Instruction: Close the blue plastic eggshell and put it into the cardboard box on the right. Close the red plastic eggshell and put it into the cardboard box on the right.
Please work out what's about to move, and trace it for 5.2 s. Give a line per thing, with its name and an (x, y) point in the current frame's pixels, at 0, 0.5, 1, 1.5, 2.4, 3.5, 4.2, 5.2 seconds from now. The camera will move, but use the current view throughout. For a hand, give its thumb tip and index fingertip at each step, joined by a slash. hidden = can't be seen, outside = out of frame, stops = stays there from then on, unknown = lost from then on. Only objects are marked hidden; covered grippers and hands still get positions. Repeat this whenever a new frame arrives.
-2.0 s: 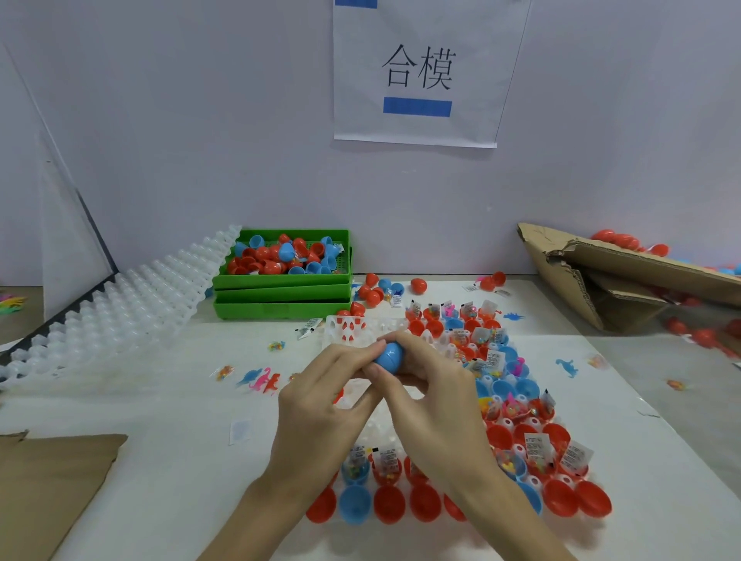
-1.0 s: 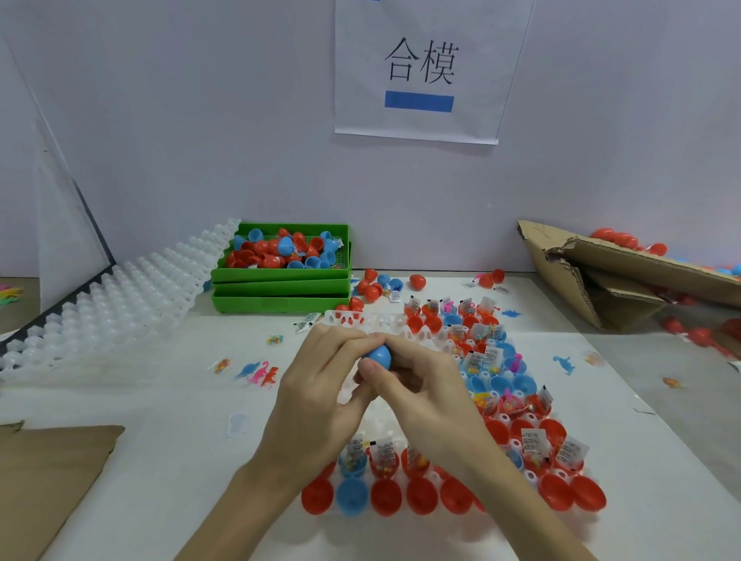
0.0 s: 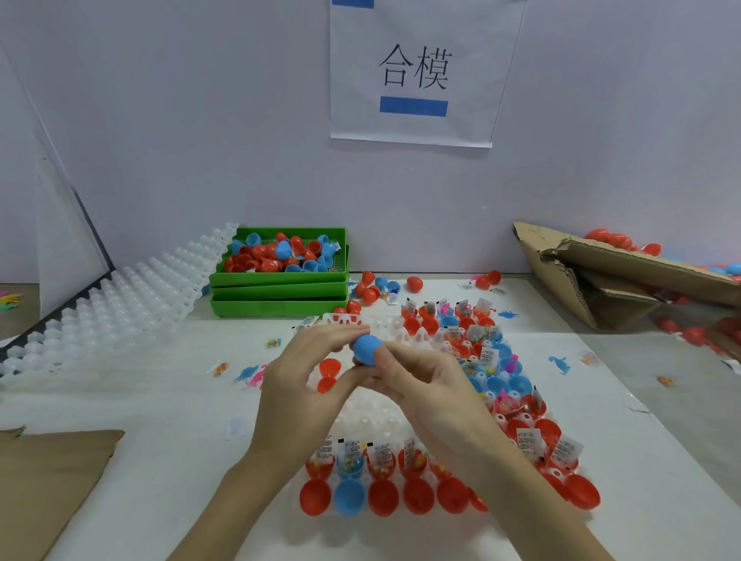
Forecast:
blue plastic eggshell: (367, 349) (391, 334) (564, 236) hidden hidden hidden hidden hidden
red plastic eggshell: (410, 319) (410, 319) (410, 319) (409, 319) (381, 336) (379, 361) (378, 361) (378, 354)
left hand: (369, 365)/(362, 328) (374, 368)/(358, 316) (339, 357)/(343, 357) (337, 359)/(341, 363) (347, 355)/(348, 348) (375, 367)/(380, 335) (368, 361)/(376, 325) (374, 368)/(375, 335)
right hand: (378, 343)/(355, 339) (395, 339)/(385, 321) (502, 242)/(491, 242) (419, 325)/(411, 322) (411, 344)/(405, 338) (397, 362)/(396, 337) (387, 372)/(391, 333) (393, 363)/(391, 329)

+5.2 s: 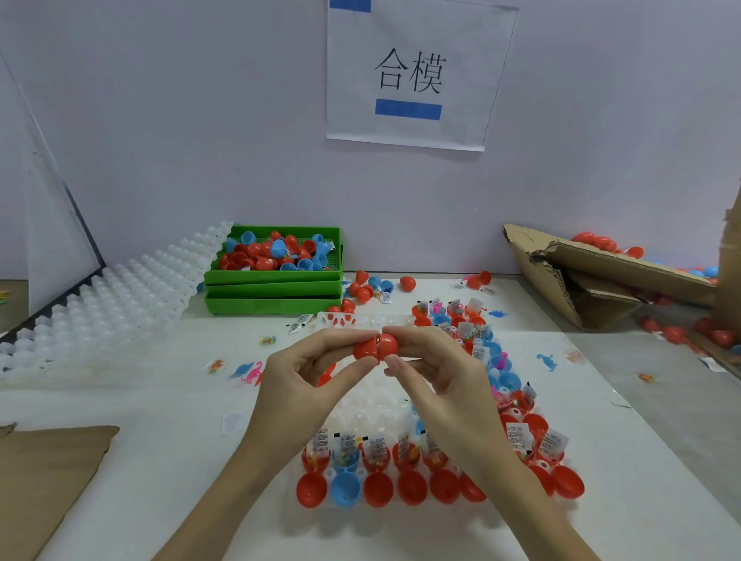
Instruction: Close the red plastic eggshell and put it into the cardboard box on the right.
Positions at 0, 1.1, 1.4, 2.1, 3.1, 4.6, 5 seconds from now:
red plastic eggshell: (377, 347) (372, 352) (373, 351) (377, 354) (384, 365) (507, 216) hidden
left hand: (370, 364)/(370, 332) (368, 360)/(375, 326) (369, 354)/(376, 317) (386, 375)/(386, 334) (377, 360)/(379, 356) (296, 314)/(339, 344) (296, 315)/(333, 349)
right hand: (388, 359)/(387, 326) (377, 367)/(382, 341) (385, 353)/(381, 340) (388, 351)/(349, 358) (371, 376)/(377, 347) (501, 212)/(486, 217) (437, 292)/(433, 292)

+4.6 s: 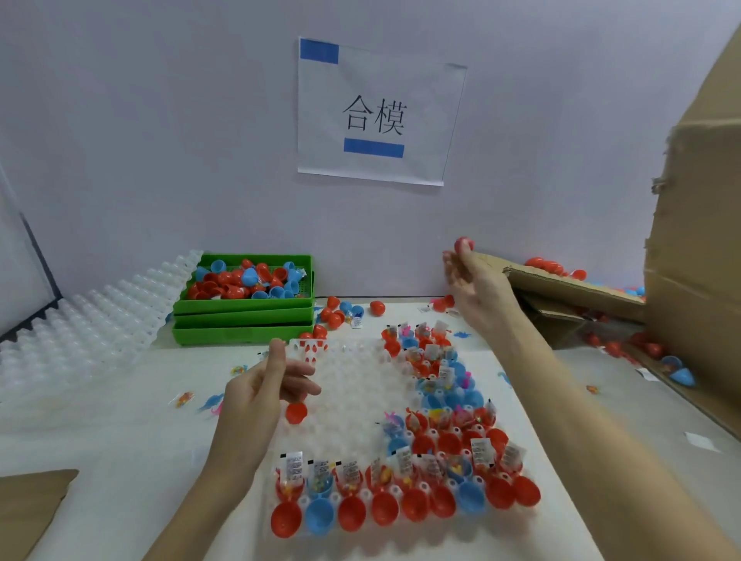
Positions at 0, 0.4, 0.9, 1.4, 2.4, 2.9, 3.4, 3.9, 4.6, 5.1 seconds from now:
red plastic eggshell: (391, 341) (391, 341) (386, 339) (350, 361) (347, 386) (349, 387) (346, 383) stops
left hand: (271, 344)/(313, 371) (271, 344)/(307, 376) (274, 346)/(309, 382) (321, 378)/(320, 359) (344, 389)/(341, 370) (337, 390)/(344, 370) (342, 390)/(340, 364) (344, 393)/(338, 356) (355, 402)/(341, 348) (345, 393)/(337, 355)
right hand: (459, 243)/(447, 247) (405, 316)/(402, 316) (393, 344)/(392, 340) (372, 368)/(365, 366) (369, 368)/(358, 358) (359, 376)/(350, 374) (360, 369)/(354, 371) (356, 372)/(350, 370) stops

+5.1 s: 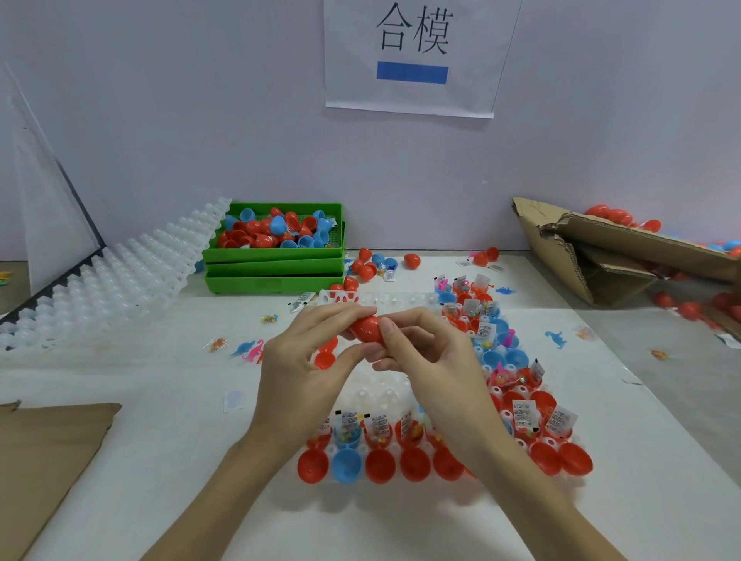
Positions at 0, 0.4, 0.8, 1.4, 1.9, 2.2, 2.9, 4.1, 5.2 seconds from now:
left hand: (373, 345)/(366, 304) (377, 336)/(377, 294) (367, 343)/(368, 295) (368, 329)/(380, 289) (368, 328)/(381, 299) (371, 331)/(386, 286) (364, 313)/(380, 291) (366, 323)/(376, 328) (360, 320)/(391, 321)
right hand: (387, 321)/(375, 323) (383, 323)/(369, 314) (381, 331)/(372, 320) (377, 324)/(364, 299) (380, 328)/(369, 302) (372, 329)/(372, 293) (368, 337)/(364, 288) (359, 354)/(376, 307) (375, 347)/(374, 301)

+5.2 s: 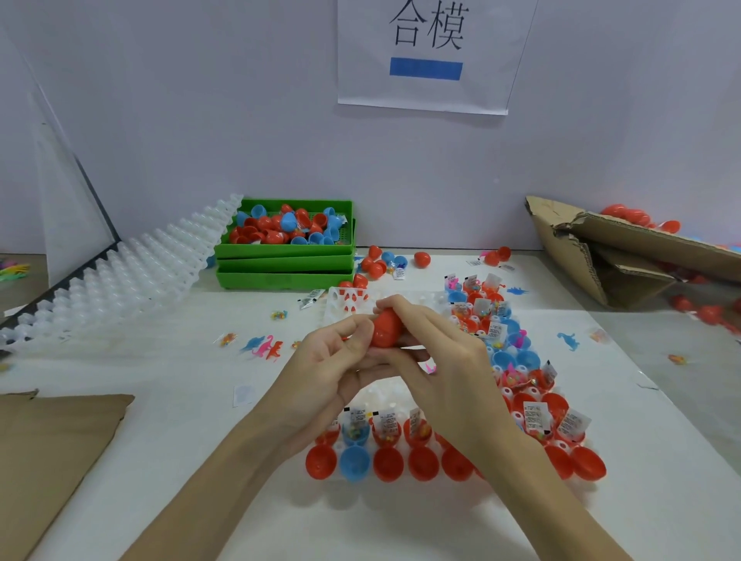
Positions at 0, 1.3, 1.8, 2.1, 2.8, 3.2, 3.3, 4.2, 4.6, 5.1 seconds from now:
left hand: (370, 318)/(402, 319) (367, 316)/(386, 321) (366, 307)/(389, 320) (374, 314)/(398, 340) (372, 309)/(403, 334) (370, 311)/(399, 333) (371, 313)/(398, 335) (380, 318)/(387, 314) (370, 314)/(407, 335) (376, 312)/(403, 329)
right hand: (385, 345)/(385, 298) (400, 323)/(391, 295) (399, 326)/(389, 292) (371, 350)/(383, 315) (378, 348)/(398, 300) (377, 346)/(397, 300) (377, 347)/(394, 300) (377, 345)/(394, 304) (373, 344)/(388, 290) (374, 342)/(381, 291)

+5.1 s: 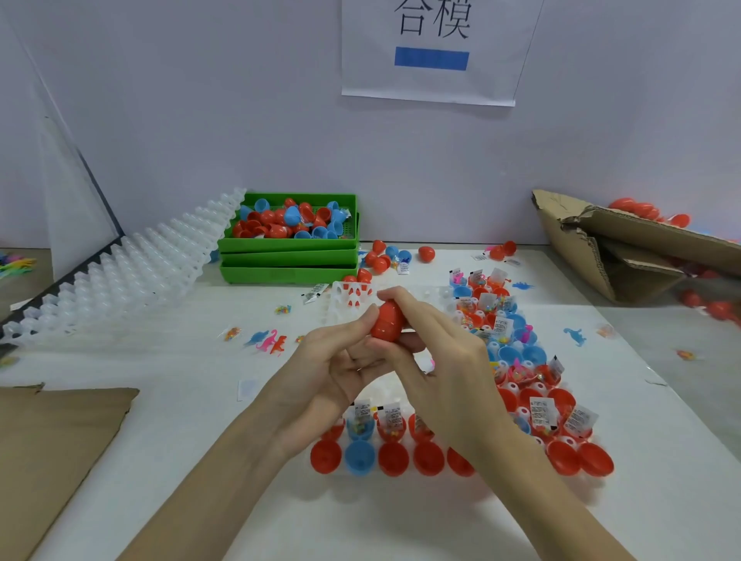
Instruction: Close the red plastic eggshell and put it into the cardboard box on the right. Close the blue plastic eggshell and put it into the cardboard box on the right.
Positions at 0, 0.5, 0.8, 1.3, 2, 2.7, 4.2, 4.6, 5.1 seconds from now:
red plastic eggshell: (388, 323) (390, 318) (391, 322) (362, 221) hidden hidden hidden hidden hidden
blue plastic eggshell: (460, 288) (460, 288) (460, 288) (460, 287) (460, 287) (413, 295) (385, 316) (387, 313) (377, 317)
left hand: (381, 306)/(408, 323) (374, 303)/(387, 316) (375, 312)/(401, 327) (268, 286)/(302, 304) (284, 289)/(316, 315) (350, 318)/(352, 305) (371, 320)/(376, 307) (370, 324)/(376, 304) (370, 321)/(368, 298)
right hand: (379, 336)/(387, 285) (376, 344)/(394, 292) (389, 336)/(392, 294) (344, 215)/(360, 216) (462, 279)/(464, 278) (423, 290)/(421, 289) (390, 332)/(387, 299) (387, 331)/(386, 293) (388, 329)/(382, 288)

